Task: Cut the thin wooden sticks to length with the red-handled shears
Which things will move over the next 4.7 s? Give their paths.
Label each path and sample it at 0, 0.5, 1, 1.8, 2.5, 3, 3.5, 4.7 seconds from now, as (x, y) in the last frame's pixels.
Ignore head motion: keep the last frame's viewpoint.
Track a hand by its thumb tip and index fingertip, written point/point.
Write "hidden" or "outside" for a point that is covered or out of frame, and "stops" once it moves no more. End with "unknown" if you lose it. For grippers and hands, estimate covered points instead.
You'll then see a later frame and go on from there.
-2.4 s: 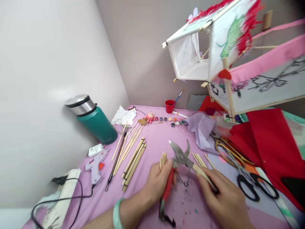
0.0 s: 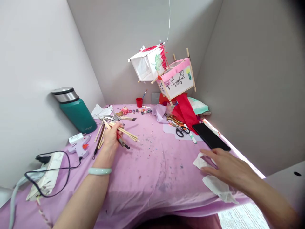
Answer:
red-handled shears: (117, 121) (116, 121) (115, 121) (88, 119) (92, 118) (111, 115) (113, 117) (116, 115)
bunch of short wooden sticks: (107, 125) (107, 126) (106, 127) (80, 128) (84, 126) (105, 125) (108, 126) (111, 127)
bunch of thin wooden sticks: (127, 132) (125, 132) (126, 134) (106, 127) (110, 126) (121, 132) stops
lilac paper sheet: (160, 113) (160, 113) (158, 112) (153, 110) (145, 119) (150, 109) (156, 110) (156, 110)
white wiping cloth: (217, 183) (217, 183) (217, 183) (217, 183) (217, 183) (217, 183) (217, 183) (149, 158)
left hand: (121, 123)/(119, 126) (121, 122)/(119, 127) (120, 123)/(119, 127) (96, 121)/(94, 125) (100, 119)/(100, 124) (117, 120)/(114, 122) (120, 122)/(116, 123) (121, 123)/(118, 122)
right hand: (199, 164)/(197, 151) (190, 144)/(190, 141) unknown

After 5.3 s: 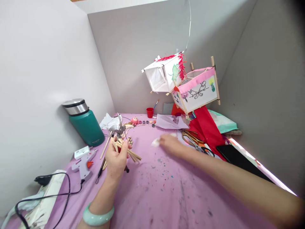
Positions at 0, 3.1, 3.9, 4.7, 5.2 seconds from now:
red-handled shears: (121, 132) (113, 110) (134, 115) (145, 136) (145, 137)
bunch of short wooden sticks: (116, 147) (98, 124) (118, 128) (136, 144) (136, 144)
bunch of thin wooden sticks: (130, 152) (124, 144) (138, 147) (155, 158) (155, 158)
white wiping cloth: (158, 141) (123, 211) (136, 213) (245, 183) (237, 177)
left hand: (128, 141)/(124, 140) (122, 121)/(118, 120) (140, 126)/(135, 126) (150, 142)/(151, 148) (152, 144)/(151, 149)
right hand: (161, 149)/(158, 149) outside/(115, 218) (143, 211)/(133, 198) (220, 170)/(211, 167) (258, 191)/(235, 181)

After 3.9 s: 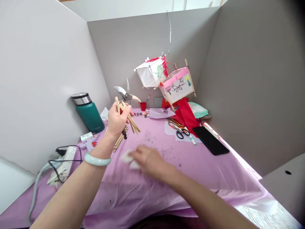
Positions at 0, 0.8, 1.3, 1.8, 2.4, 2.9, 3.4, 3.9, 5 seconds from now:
red-handled shears: (128, 98) (137, 118) (137, 119) (135, 122) (133, 123) (133, 122) (137, 121) stops
bunch of short wooden sticks: (118, 106) (130, 123) (130, 124) (129, 126) (126, 126) (127, 126) (131, 125) stops
bunch of thin wooden sticks: (131, 119) (145, 133) stops
white wiping cloth: (131, 160) (206, 142) (201, 140) (217, 156) (233, 175) (247, 193) (239, 177) (229, 158) (229, 158)
black smartphone: (210, 140) (210, 140) (210, 140) (210, 140) (210, 140) (210, 140) (210, 140) (205, 134) (205, 128)
left hand: (132, 105)/(128, 106) (141, 122)/(142, 127) (142, 123)/(142, 128) (140, 124)/(140, 128) (137, 126)/(137, 127) (138, 125)/(138, 128) (142, 124)/(142, 129) stops
right hand: (135, 162)/(129, 156) (191, 140)/(186, 140) (209, 147)/(198, 145) (225, 163)/(214, 161) unknown

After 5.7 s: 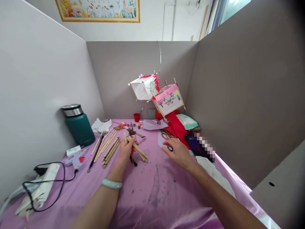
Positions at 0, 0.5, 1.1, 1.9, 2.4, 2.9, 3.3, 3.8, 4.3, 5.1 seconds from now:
red-handled shears: (132, 133) (133, 131) (142, 136) (144, 139) (144, 138) (147, 138) (153, 135) (148, 128) stops
bunch of short wooden sticks: (125, 139) (128, 139) (132, 137) (132, 139) (130, 139) (132, 141) (118, 140) (127, 140) (133, 145) (139, 145)
bunch of thin wooden sticks: (138, 149) (138, 144) (171, 128) (162, 142) hidden hidden hidden hidden (165, 147) (165, 147)
left hand: (135, 138)/(135, 142) (139, 139)/(136, 140) (139, 136)/(143, 141) (140, 138)/(140, 148) (138, 138)/(139, 147) (138, 137)/(141, 144) (125, 135)/(128, 137) (134, 136)/(137, 141) (139, 140)/(145, 142) (139, 140)/(142, 140)
right hand: (163, 146)/(165, 144) (140, 151)/(140, 154) (167, 132)/(166, 137) (165, 146)/(166, 145) (153, 146)/(155, 143) (156, 145)/(156, 146) (161, 142)/(162, 143) (153, 131)/(154, 132) (132, 155)/(133, 152) (137, 151)/(136, 152)

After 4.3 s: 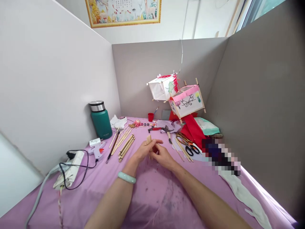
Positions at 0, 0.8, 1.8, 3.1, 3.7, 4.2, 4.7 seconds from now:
bunch of thin wooden sticks: (183, 149) (183, 149) (177, 146) (158, 147) (156, 147) stops
left hand: (156, 139)/(162, 142) (156, 139)/(159, 139) (154, 138)/(150, 142) unknown
right hand: (148, 153)/(148, 150) (152, 150)/(151, 151) (180, 152)/(179, 148) (156, 147)/(159, 152) (157, 144)/(158, 150) (153, 145)/(156, 152) (164, 139)/(163, 146)

